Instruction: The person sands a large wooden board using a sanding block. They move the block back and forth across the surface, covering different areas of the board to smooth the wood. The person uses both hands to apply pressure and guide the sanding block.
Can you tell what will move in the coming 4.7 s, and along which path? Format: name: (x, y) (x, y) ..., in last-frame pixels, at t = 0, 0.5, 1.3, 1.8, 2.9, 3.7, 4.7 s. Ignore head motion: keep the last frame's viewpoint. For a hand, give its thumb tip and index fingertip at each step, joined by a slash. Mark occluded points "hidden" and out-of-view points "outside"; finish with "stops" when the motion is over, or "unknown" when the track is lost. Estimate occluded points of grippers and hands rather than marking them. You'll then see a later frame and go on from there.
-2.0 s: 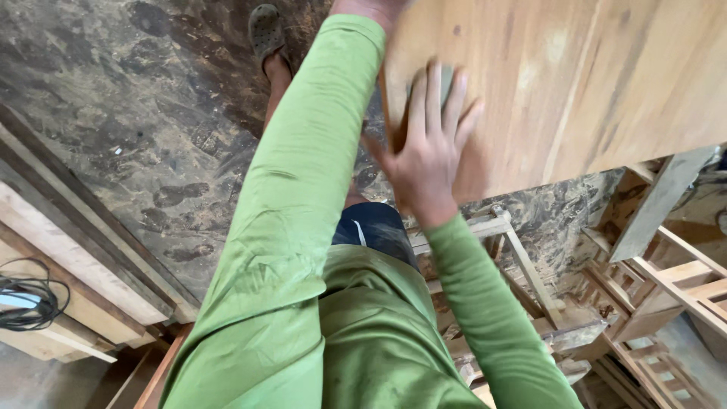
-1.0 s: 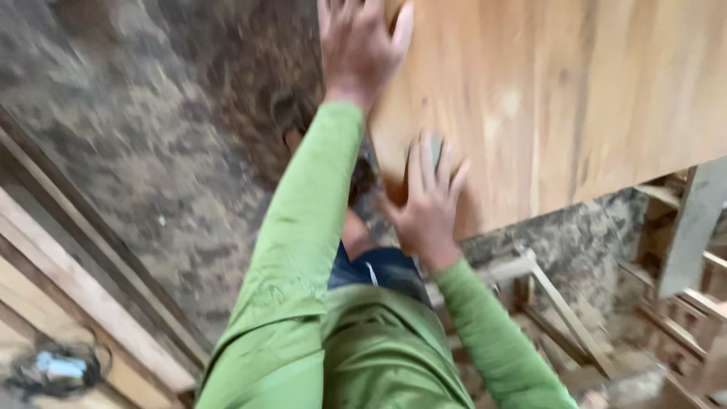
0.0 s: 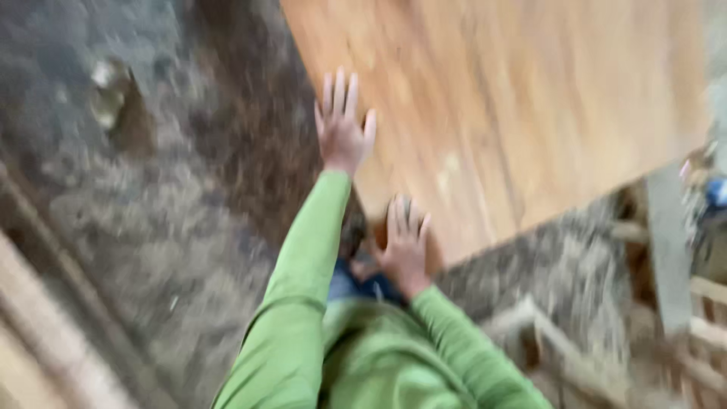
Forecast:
small gray-green sanding block: (403, 217) (418, 197) (418, 200) (407, 173) (417, 203) (409, 181) (393, 145)
left hand: (371, 130)/(352, 93) (434, 212)/(414, 182) (430, 219)/(417, 187) (431, 187)/(403, 164) (451, 214)/(416, 190) (445, 196)/(408, 171) (427, 161)/(389, 143)
right hand: (362, 250)/(393, 211) (430, 154)/(450, 122) (413, 136)/(433, 95) (413, 130)/(434, 87) (416, 128)/(435, 84) (418, 126)/(440, 81) (420, 121)/(440, 80)

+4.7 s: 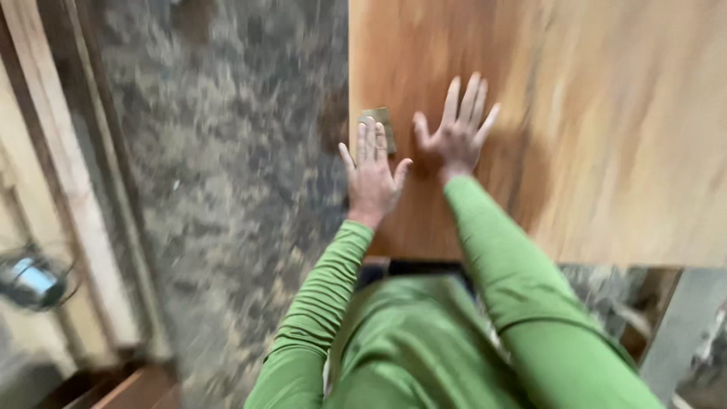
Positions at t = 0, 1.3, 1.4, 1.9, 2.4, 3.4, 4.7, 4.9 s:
small gray-green sanding block: (377, 132) (407, 126) (407, 128) (411, 127) (412, 82) (402, 55) (399, 35) (399, 58)
left hand: (406, 163)/(373, 128) (433, 171)/(406, 122) (434, 171)/(406, 119) (440, 163)/(410, 115) (446, 117)/(412, 74) (435, 79)/(406, 33) (447, 58)/(403, 12) (445, 82)/(403, 35)
right hand: (417, 118)/(459, 81) (439, 124)/(463, 94) (438, 127)/(465, 96) (442, 130)/(465, 98) (437, 133)/(462, 104) (468, 52)/(515, 17) (465, 51)/(515, 12) (465, 48)/(514, 9)

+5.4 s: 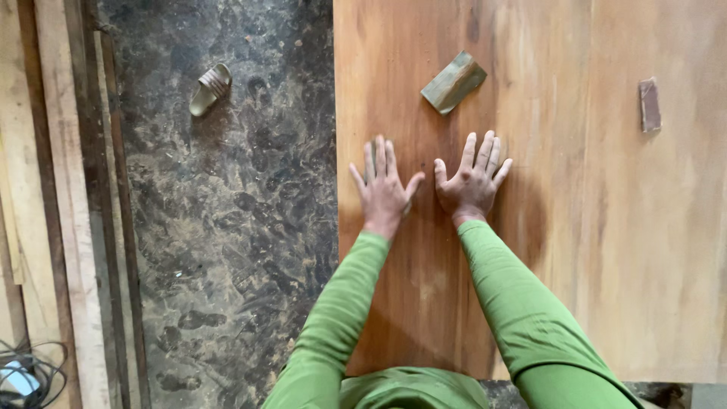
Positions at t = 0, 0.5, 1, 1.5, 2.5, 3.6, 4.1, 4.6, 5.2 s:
small gray-green sanding block: (381, 158) (378, 149) (380, 163) (383, 148) (378, 157) (381, 158) (379, 152) (380, 141) (387, 153)
left hand: (421, 174)/(384, 141) (421, 169)/(382, 137) (424, 176)/(385, 142) (425, 163)/(385, 132) (413, 165)/(384, 133) (416, 172)/(385, 138) (413, 161)/(386, 129) (414, 158)/(384, 127) (422, 166)/(392, 134)
right hand: (437, 162)/(474, 135) (438, 161)/(475, 132) (439, 159)/(476, 130) (438, 158)/(477, 129) (440, 150)/(478, 122) (442, 148)/(481, 120) (444, 152)/(482, 123) stops

